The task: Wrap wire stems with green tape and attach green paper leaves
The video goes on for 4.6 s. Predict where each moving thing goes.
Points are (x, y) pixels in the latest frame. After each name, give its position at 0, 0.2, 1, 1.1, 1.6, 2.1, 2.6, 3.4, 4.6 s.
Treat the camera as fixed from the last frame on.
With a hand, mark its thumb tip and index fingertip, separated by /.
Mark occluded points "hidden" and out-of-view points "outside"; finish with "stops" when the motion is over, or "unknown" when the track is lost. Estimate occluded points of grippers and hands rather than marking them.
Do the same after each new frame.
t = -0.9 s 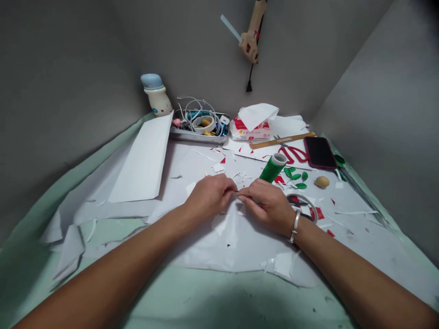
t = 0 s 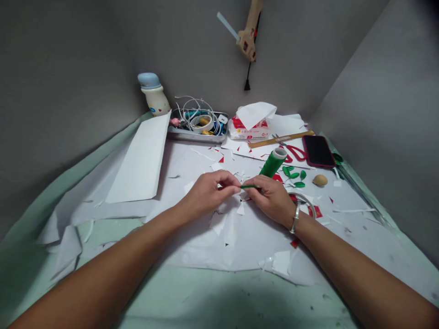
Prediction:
small green leaf on wire stem: (248, 186) (238, 184) (242, 199) (246, 202) (246, 194) (238, 187) (245, 190) (239, 179) (246, 185)
left hand: (238, 188)/(240, 191) (229, 186)/(232, 188) (233, 197)/(238, 200) (236, 202)/(242, 204) (237, 195)/(241, 197) (226, 191)/(233, 192) (233, 190)/(238, 192) (229, 182)/(232, 185) (235, 188)/(239, 190)
right hand: (246, 188)/(241, 191) (239, 199)/(235, 202) (244, 192)/(239, 195) (247, 188)/(242, 191) (246, 186)/(242, 190) (240, 199)/(236, 200) (243, 192)/(239, 194) (241, 195)/(236, 199) (246, 188)/(241, 190)

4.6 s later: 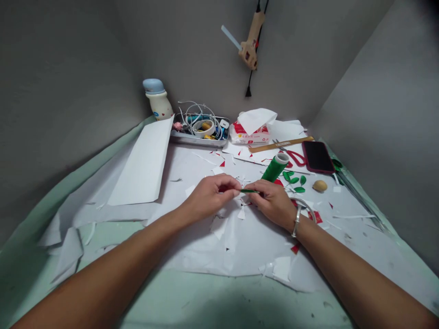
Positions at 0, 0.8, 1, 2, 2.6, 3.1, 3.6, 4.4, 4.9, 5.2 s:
small green leaf on wire stem: (248, 190) (238, 185) (243, 203) (247, 195) (248, 198) (246, 207) (236, 194) (246, 204) (241, 189) (248, 205)
left hand: (237, 192)/(240, 194) (228, 189)/(233, 191) (232, 201)/(239, 203) (235, 197)/(240, 199) (237, 198)/(242, 201) (236, 204)/(242, 207) (230, 195)/(235, 198) (235, 202)/(241, 204) (230, 191)/(234, 193) (235, 202)/(242, 205)
right hand: (247, 192)/(242, 195) (241, 204)/(236, 207) (246, 195)/(240, 198) (244, 198)/(241, 201) (248, 191)/(243, 193) (247, 194)/(241, 198) (241, 204)/(237, 205) (248, 193)/(243, 196) (241, 206)/(238, 208) (249, 190)/(244, 193)

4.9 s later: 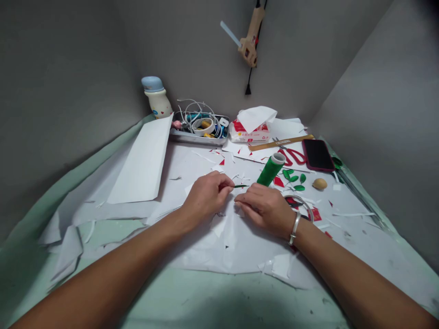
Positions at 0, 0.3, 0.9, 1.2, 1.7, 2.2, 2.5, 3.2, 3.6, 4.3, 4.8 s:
small green leaf on wire stem: (240, 186) (247, 203) (244, 203) (247, 186) (249, 203) (238, 196) (245, 184) (245, 184) (249, 202) (249, 198) (241, 184)
left hand: (229, 189)/(234, 191) (234, 200)/(241, 203) (234, 201)/(240, 203) (237, 189)/(238, 191) (237, 202)/(241, 205) (231, 197)/(237, 199) (235, 187)/(237, 189) (235, 187)/(237, 190) (237, 202)/(244, 205) (238, 197)/(245, 199) (231, 188)/(235, 188)
right hand: (240, 204)/(237, 206) (248, 187)/(243, 190) (246, 193)/(241, 195) (246, 193)/(241, 196) (248, 188)/(244, 191) (244, 199)/(238, 200) (246, 194)/(241, 197) (245, 196)/(239, 198) (249, 188)/(244, 192) (250, 186)/(246, 190) (241, 205)/(238, 206)

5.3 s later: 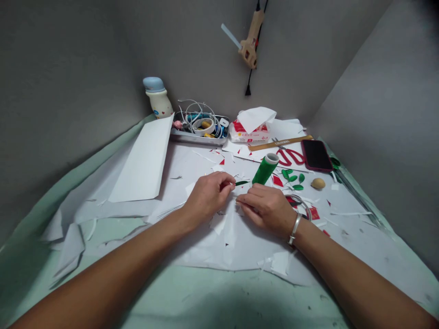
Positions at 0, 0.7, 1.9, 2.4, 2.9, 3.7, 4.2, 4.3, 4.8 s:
small green leaf on wire stem: (241, 183) (247, 203) (240, 186) (244, 185) (251, 197) (240, 179) (246, 182) (240, 178) (247, 190)
left hand: (231, 187)/(235, 185) (237, 201)/(243, 204) (229, 188)/(233, 191) (232, 187)/(235, 190) (240, 197)/(242, 200) (230, 182)/(231, 185) (236, 186)/(237, 189) (230, 181)/(231, 184) (237, 193)/(238, 196)
right hand: (241, 203)/(239, 205) (248, 188)/(244, 192) (242, 200)/(237, 200) (241, 202)/(237, 204) (249, 187)/(244, 189) (241, 200)/(237, 202) (247, 191)/(241, 193) (242, 199)/(237, 202) (248, 190)/(243, 193)

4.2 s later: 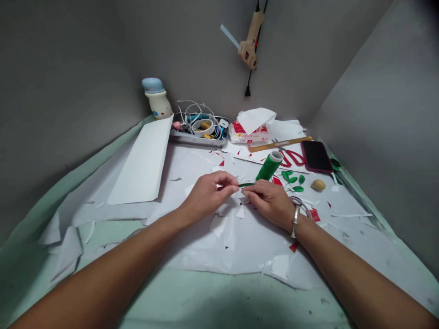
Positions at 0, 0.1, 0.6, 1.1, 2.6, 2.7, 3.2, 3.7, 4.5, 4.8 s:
small green leaf on wire stem: (246, 185) (239, 181) (247, 192) (246, 202) (239, 193) (240, 202) (240, 186) (248, 192) (244, 186) (250, 205)
green thread spool: (269, 166) (268, 170) (268, 166) (269, 168) (265, 176) (266, 175) (267, 175) (269, 170) stops
left hand: (236, 188)/(237, 191) (230, 183)/(231, 186) (237, 195)/(238, 198) (235, 203)/(237, 206) (227, 195)/(232, 198) (231, 202)/(235, 205) (230, 190)/(233, 192) (238, 195)/(240, 198) (234, 189)/(235, 191) (237, 204)/(242, 208)
right hand: (247, 193)/(241, 195) (242, 202)/(237, 205) (248, 192)/(243, 195) (248, 192)/(243, 195) (242, 209)/(236, 211) (244, 203)/(238, 205) (241, 207)/(237, 209) (245, 199)/(241, 200) (243, 206)/(239, 207) (249, 193)/(244, 195)

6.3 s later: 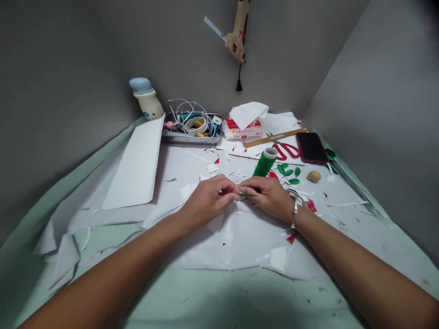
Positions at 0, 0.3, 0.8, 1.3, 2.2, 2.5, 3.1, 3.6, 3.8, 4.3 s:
small green leaf on wire stem: (248, 195) (234, 190) (245, 185) (233, 196) (243, 203) (241, 183) (246, 182) (242, 177) (240, 182) (235, 199)
left hand: (236, 196)/(238, 198) (225, 191)/(229, 194) (234, 188)/(235, 191) (228, 196)/(231, 199) (232, 203)/(236, 206) (231, 187)/(232, 189) (233, 188)/(239, 186) (233, 185)/(235, 184) (228, 185)/(232, 186) (227, 196)/(233, 199)
right hand: (243, 190)/(238, 194) (237, 200)/(233, 202) (240, 195)/(235, 198) (237, 200)/(234, 202) (241, 191)/(236, 194) (239, 190)/(236, 192) (240, 187)/(240, 197) (238, 188)/(233, 191) (236, 190)/(232, 192) (238, 196)/(234, 199)

